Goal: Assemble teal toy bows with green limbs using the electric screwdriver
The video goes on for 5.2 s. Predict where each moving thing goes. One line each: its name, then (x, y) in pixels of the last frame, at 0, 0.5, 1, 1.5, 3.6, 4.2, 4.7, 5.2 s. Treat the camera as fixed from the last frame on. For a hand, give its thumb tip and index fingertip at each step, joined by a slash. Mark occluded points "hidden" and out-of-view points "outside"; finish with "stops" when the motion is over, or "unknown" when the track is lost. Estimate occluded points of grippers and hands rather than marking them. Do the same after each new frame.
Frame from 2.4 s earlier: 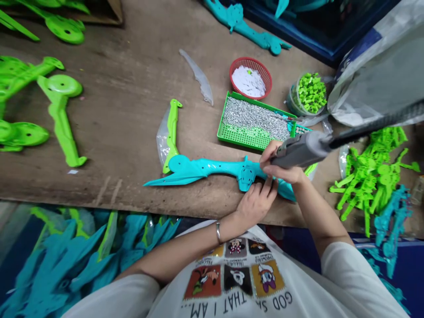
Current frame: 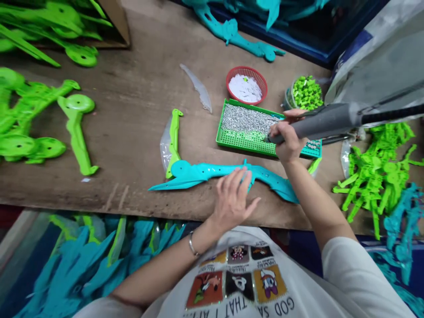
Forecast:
grey electric screwdriver: (318, 124) (293, 111) (311, 131) (271, 153) (308, 160) (287, 114) (273, 141) (241, 151)
left hand: (259, 198)/(254, 173) (250, 193)/(236, 166) (250, 194)/(236, 166) (249, 193)/(236, 167) (249, 194)/(235, 165) (243, 195)/(254, 184) (244, 195)/(254, 186) (244, 194)/(250, 189)
right hand: (281, 122)/(285, 120) (263, 114)/(268, 117) (266, 133)/(271, 127) (232, 168)/(238, 163) (256, 170)/(258, 154) (255, 117)/(261, 115) (229, 146)/(236, 135) (196, 177)/(207, 170)

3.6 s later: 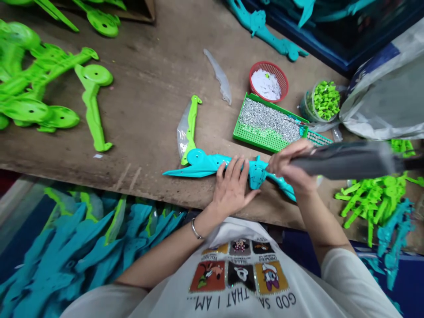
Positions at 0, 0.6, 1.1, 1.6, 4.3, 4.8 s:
teal toy bow with green limbs: (257, 171) (257, 168) (256, 167) (253, 167) (250, 165) (256, 167)
grey electric screwdriver: (338, 163) (311, 114) (290, 141) (251, 145) (225, 136) (292, 111)
left hand: (259, 189)/(249, 159) (252, 190)/(265, 180) (254, 190)/(264, 183) (254, 189)/(260, 185) (254, 189)/(262, 183) (253, 189)/(263, 180)
right hand: (280, 167)/(284, 152) (279, 115)/(283, 113) (261, 140)/(266, 129) (218, 166)/(227, 161) (215, 147)/(223, 137) (268, 109)/(274, 108)

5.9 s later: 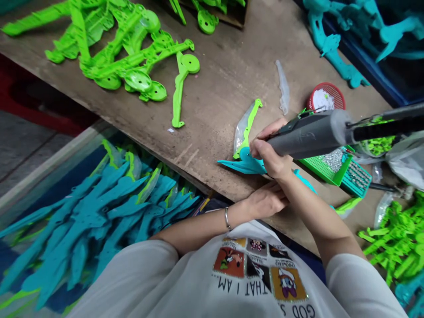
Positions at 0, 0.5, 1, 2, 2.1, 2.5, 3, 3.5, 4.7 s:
teal toy bow with green limbs: (282, 172) (290, 178) (295, 185) (315, 187) (318, 186) (329, 188) (322, 182) (319, 186) (286, 189)
grey electric screwdriver: (308, 136) (364, 141) (395, 180) (393, 176) stops
left hand: (284, 201)/(291, 198) (287, 200)/(296, 197) (266, 181)/(274, 162) (295, 178)/(276, 157) (298, 179)/(275, 154) (274, 158)/(275, 135) (268, 150)/(269, 134) (258, 158)/(253, 132) (266, 184)/(284, 168)
right hand: (252, 141)/(257, 138) (296, 135)/(299, 127) (347, 167)/(357, 160) (348, 229)/(354, 224) (351, 227)/(356, 222) (356, 225)/(377, 227) (350, 219)/(370, 222) (350, 229)/(369, 233) (309, 215)/(311, 204)

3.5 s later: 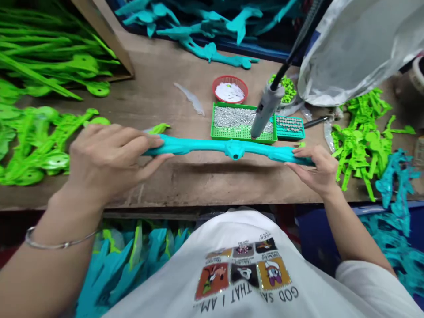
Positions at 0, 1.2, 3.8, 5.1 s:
teal toy bow with green limbs: (235, 149) (225, 168) (245, 184) (244, 195)
cloth-wrapped hammer with black handle: (326, 118) (326, 118) hidden (343, 184)
left hand: (167, 158)/(159, 143) (207, 174)/(210, 154) (253, 204)/(245, 173) (235, 206)/(245, 182)
right hand: (286, 165)/(294, 158) (258, 176)/(257, 167) unknown

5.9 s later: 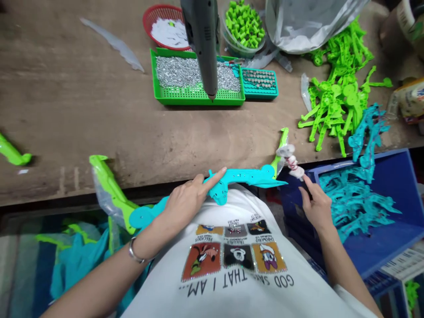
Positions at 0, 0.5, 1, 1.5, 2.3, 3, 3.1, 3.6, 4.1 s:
teal toy bow with green limbs: (217, 184) (222, 191) (224, 196) (222, 197) (177, 148) (171, 136) (174, 142) (162, 138) hidden
cloth-wrapped hammer with black handle: (297, 172) (243, 173) (163, 173) (167, 151) (300, 97) (287, 98) stops
left hand: (202, 189)/(221, 170) (211, 185)/(234, 178) (225, 190)/(232, 178) (216, 188)/(235, 184) (165, 154)/(181, 129) (176, 155)/(178, 145) (207, 170)/(207, 167) (222, 158)/(223, 156) (203, 165)/(209, 166)

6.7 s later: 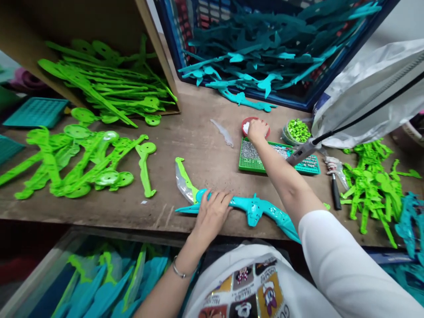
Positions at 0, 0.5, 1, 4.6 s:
left hand: (230, 206)/(235, 195) (230, 210)/(230, 198) (235, 215)/(231, 204) unknown
right hand: (255, 123)/(253, 125) (268, 178)/(261, 180) (280, 208)/(281, 209) (324, 184)/(321, 183)

